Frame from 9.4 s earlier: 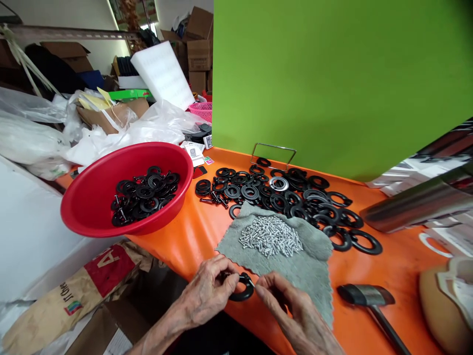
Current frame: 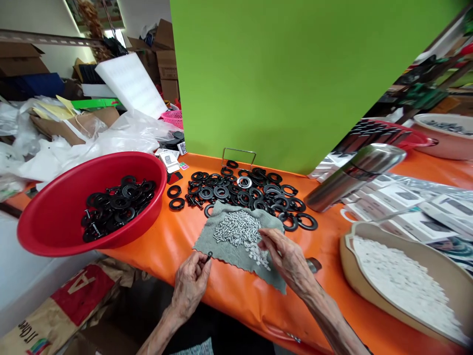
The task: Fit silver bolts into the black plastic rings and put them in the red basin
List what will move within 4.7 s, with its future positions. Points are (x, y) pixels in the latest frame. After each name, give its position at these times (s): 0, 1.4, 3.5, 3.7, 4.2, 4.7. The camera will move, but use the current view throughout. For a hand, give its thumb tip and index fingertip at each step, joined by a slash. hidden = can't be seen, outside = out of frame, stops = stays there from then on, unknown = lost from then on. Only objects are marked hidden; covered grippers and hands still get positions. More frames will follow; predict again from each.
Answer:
black plastic pin: (208, 257) (224, 271) (224, 270) (223, 273) (229, 276) (232, 277)
handful of small white plastic pieces: (259, 255) (250, 247) (258, 253) stops
left hand: (209, 261)/(209, 265) (224, 276)/(223, 283) (226, 274)/(223, 283) (228, 277)/(225, 286) (232, 276)/(233, 290) (236, 277)/(236, 292)
right hand: (267, 238)/(258, 234) (257, 251)/(254, 255) (297, 308)/(289, 301) (270, 267)/(268, 269) (268, 268)/(270, 274) (269, 270)/(272, 278)

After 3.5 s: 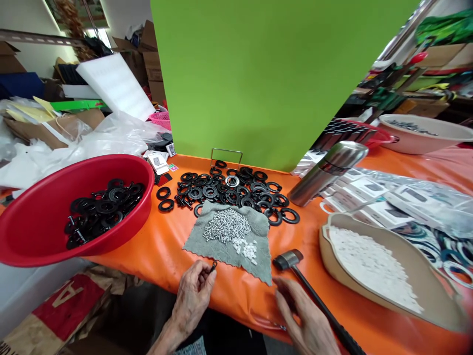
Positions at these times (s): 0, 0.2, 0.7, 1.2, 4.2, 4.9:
black plastic ring: (166, 206) (166, 206) (166, 206) (166, 206) (221, 280) (216, 278)
black plastic pin: (213, 267) (212, 270) (216, 272) (219, 273) (245, 287) (226, 276)
left hand: (215, 271)/(212, 280) (216, 273)/(213, 282) (218, 271)/(220, 285) (222, 272)/(223, 286) (223, 294)/(228, 274) (221, 279)/(227, 280)
right hand: (281, 297)/(274, 291) (256, 261)/(255, 263) (255, 262)/(257, 268) (255, 264)/(259, 271) (253, 287)/(252, 289) (232, 272)/(230, 279)

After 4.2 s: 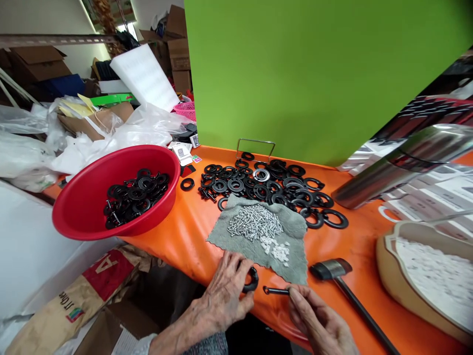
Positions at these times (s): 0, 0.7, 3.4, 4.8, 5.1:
black plastic ring: (249, 279) (245, 277) (247, 278) (233, 268) (237, 265)
black plastic pin: (276, 291) (255, 276) hidden hidden hidden
left hand: (249, 293)/(256, 273) (249, 278)/(256, 280) (241, 277)/(249, 284) (237, 262)/(235, 271) (239, 266)/(241, 269)
right hand: (288, 293)/(284, 294) (264, 273)/(259, 280) (335, 296)/(331, 285) (259, 252)/(259, 247) (239, 285)/(242, 255)

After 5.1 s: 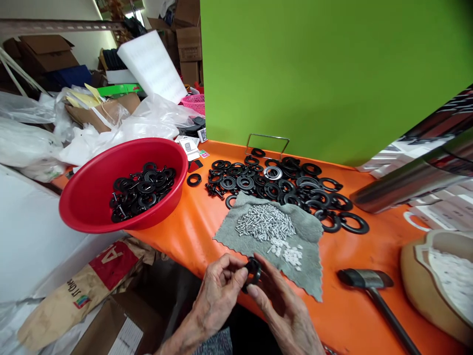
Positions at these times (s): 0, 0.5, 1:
black plastic ring: (252, 270) (250, 283) (241, 282)
left hand: (250, 269)/(251, 272) (247, 279)/(250, 288) (241, 270)/(238, 278)
right hand: (250, 289)/(252, 257) (249, 296)/(247, 266) (276, 252)/(270, 247)

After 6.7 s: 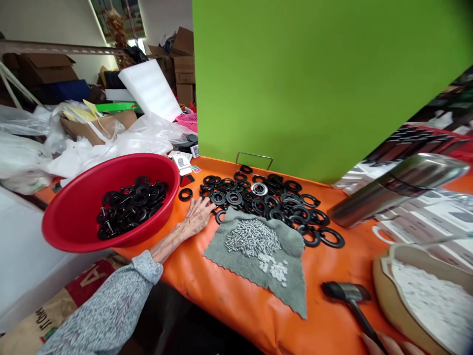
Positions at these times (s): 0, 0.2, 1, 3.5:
left hand: (209, 212)/(216, 211) (210, 210)/(214, 213) (235, 275)/(231, 286) (237, 310)/(234, 272)

